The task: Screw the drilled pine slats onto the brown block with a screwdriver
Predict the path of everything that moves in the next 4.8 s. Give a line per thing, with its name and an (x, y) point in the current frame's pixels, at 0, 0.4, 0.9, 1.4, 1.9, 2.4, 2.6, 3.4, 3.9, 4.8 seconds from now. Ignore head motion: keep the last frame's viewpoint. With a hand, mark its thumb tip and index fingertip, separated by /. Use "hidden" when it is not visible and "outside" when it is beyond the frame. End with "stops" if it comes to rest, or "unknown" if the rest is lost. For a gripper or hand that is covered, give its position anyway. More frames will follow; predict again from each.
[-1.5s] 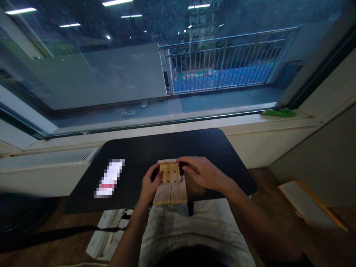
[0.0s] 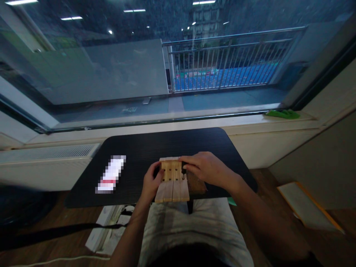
right hand: (183, 166)/(176, 163) (182, 167)/(178, 163) (181, 168)/(179, 163) (178, 169)/(183, 165) (176, 172)/(173, 171) (180, 172)/(178, 171) (180, 171)/(177, 170) (179, 170)/(178, 167) (181, 170)/(180, 167) (183, 170)/(182, 168)

